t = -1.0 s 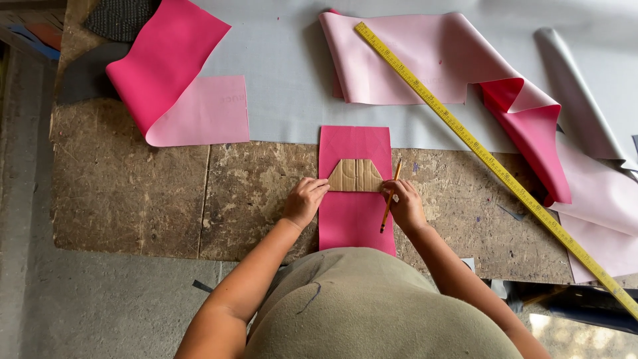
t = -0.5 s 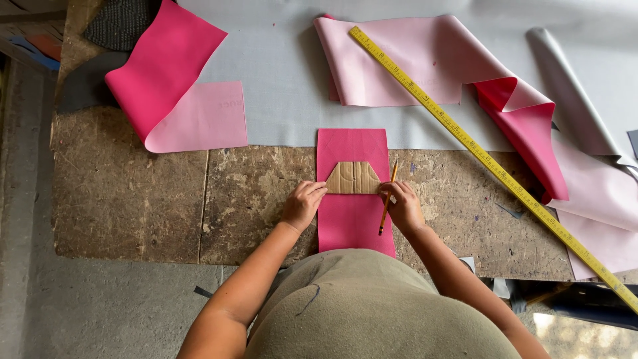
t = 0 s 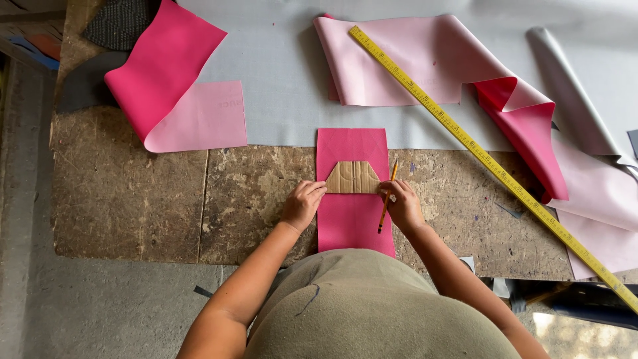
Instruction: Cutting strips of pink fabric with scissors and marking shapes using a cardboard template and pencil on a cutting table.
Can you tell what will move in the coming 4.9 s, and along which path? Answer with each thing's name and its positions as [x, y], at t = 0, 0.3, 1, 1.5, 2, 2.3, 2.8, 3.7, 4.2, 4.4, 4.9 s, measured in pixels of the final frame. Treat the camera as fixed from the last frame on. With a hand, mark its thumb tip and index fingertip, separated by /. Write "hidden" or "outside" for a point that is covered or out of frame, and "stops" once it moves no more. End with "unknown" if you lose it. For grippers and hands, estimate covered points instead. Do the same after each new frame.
brown cardboard template: [353, 179] [352, 178] [356, 176] [331, 182] [333, 177] [331, 182] [327, 179] [349, 172] stops
yellow pencil: [388, 196] [387, 196] [388, 196] [347, 163] [349, 150] [339, 162] [336, 163] [385, 164] [378, 162] [395, 176] [412, 205]
left hand: [322, 193]/[326, 190] [323, 192]/[326, 190] [357, 192]/[362, 185] [361, 195]/[363, 186] [363, 194]/[361, 183] [356, 196]/[360, 191] [353, 190]/[363, 184] [352, 195]/[363, 182] [353, 196]/[364, 182] [353, 196]/[364, 182] [357, 188]/[362, 179]
right hand: [380, 191]/[380, 188] [379, 191]/[380, 188] [380, 190]/[381, 184] [335, 168]/[335, 166] [338, 156]/[339, 157] [331, 171]/[337, 170] [332, 169]/[335, 170] [372, 164]/[372, 167] [372, 159]/[379, 168] [380, 172]/[387, 179] [396, 199]/[395, 205]

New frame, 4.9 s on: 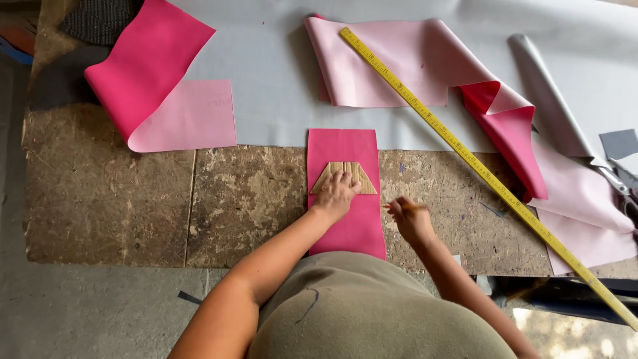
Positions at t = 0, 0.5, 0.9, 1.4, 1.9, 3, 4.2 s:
brown cardboard template: [345, 176] [351, 207] [360, 210] [327, 224] [342, 219] [341, 207] [348, 204]
yellow pencil: [405, 206] [390, 233] [344, 229] [340, 228] [369, 229] [369, 213] [368, 238]
left hand: [350, 189]/[355, 181] [332, 212]/[333, 204] [316, 226]/[317, 225] [310, 223]/[312, 208] [325, 231]/[319, 205] [325, 219]/[318, 195] [351, 199]/[345, 204]
right hand: [389, 201]/[388, 207] [373, 229]/[381, 225] [331, 234]/[337, 224] [332, 239]/[334, 225] [346, 243]/[363, 224] [349, 227]/[363, 210] [349, 230]/[342, 218]

